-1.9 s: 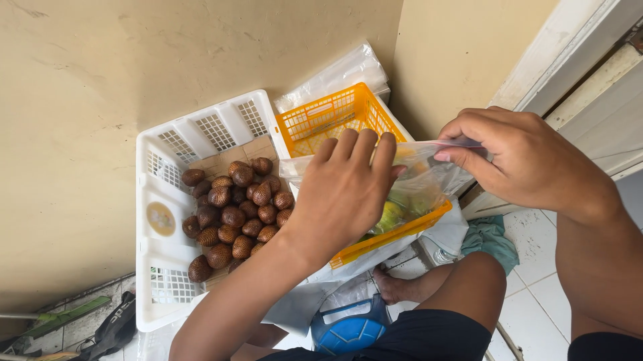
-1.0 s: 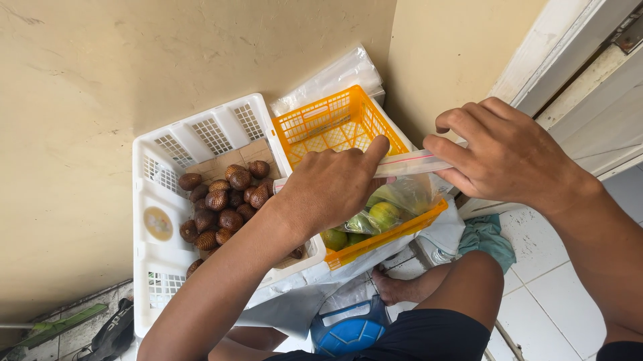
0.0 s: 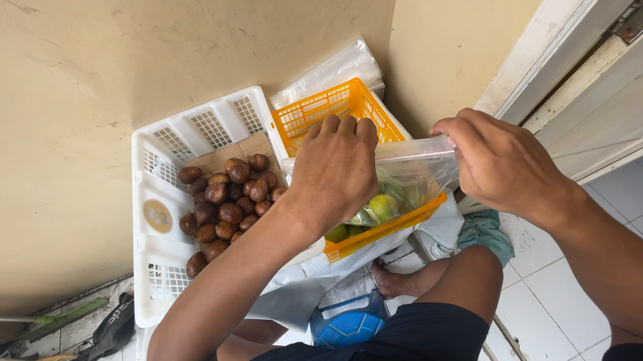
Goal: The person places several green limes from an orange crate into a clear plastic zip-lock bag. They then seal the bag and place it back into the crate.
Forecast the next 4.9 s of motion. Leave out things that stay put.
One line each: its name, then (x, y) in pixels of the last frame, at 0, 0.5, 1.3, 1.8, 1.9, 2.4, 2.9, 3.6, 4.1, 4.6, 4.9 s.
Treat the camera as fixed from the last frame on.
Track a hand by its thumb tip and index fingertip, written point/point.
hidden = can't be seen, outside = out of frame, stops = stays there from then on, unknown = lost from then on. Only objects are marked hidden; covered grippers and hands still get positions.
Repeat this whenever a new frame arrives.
clear zip-lock bag of limes: (387, 187) (382, 193) (374, 182) (375, 186) (375, 185) (395, 189) (389, 190) (383, 195) (387, 190) (384, 190) (381, 188)
left hand: (357, 164)/(358, 153) (403, 178)/(362, 166) (327, 159)/(308, 158) (323, 161)/(324, 166) (325, 161)/(328, 164) (387, 169)/(373, 171) (382, 156)/(371, 170) (395, 165)/(380, 170) (347, 164)/(356, 168) (368, 184)/(336, 174) (353, 176)/(340, 161)
right hand: (472, 143)/(441, 130) (418, 181)/(436, 135) (507, 128)/(496, 124) (481, 165)/(484, 142) (479, 160)/(482, 152) (483, 162)/(481, 156) (466, 182)/(477, 144) (444, 164)/(424, 151) (473, 157)/(453, 144) (494, 153)/(485, 146) (489, 144)/(482, 141)

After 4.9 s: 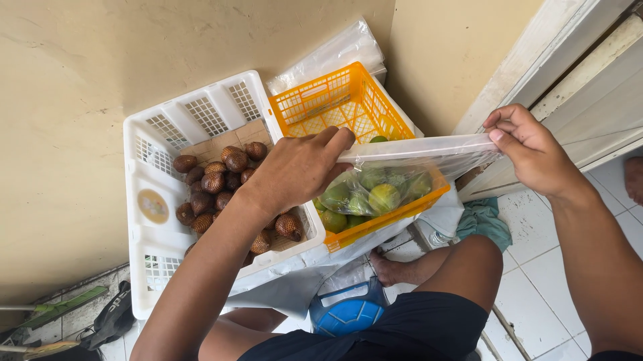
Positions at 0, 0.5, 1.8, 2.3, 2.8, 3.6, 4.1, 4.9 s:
clear zip-lock bag of limes: (382, 178) (379, 182) (391, 184) (389, 187) (391, 188) (378, 190) (376, 188) (319, 188)
left hand: (353, 166)/(338, 150) (343, 156)/(341, 163) (382, 179)/(370, 163) (356, 184)/(355, 177) (376, 190)/(363, 170) (348, 174)/(338, 178) (355, 189)/(351, 187) (305, 170)/(302, 174)
right hand: (495, 132)/(487, 128) (466, 168)/(462, 149) (462, 157)/(459, 160) (445, 172)/(444, 155) (443, 166)/(436, 164) (425, 190)/(428, 169) (413, 188)/(411, 176) (391, 154)/(380, 159)

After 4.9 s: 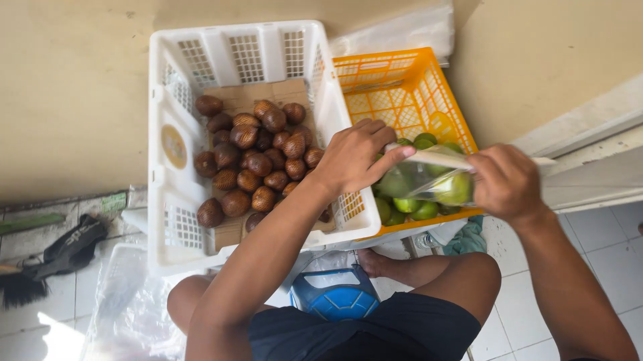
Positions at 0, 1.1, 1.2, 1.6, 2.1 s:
clear zip-lock bag of limes: (428, 176) (390, 95) (388, 97) (393, 93) (393, 93)
left hand: (408, 150)/(386, 152) (384, 100)/(374, 122) (385, 101)/(374, 124) (388, 105)/(376, 127) (389, 110)/(375, 130)
right hand: (488, 160)/(471, 161) (395, 81)/(397, 80) (390, 88)/(394, 82) (399, 123)/(414, 124) (408, 128)/(408, 113)

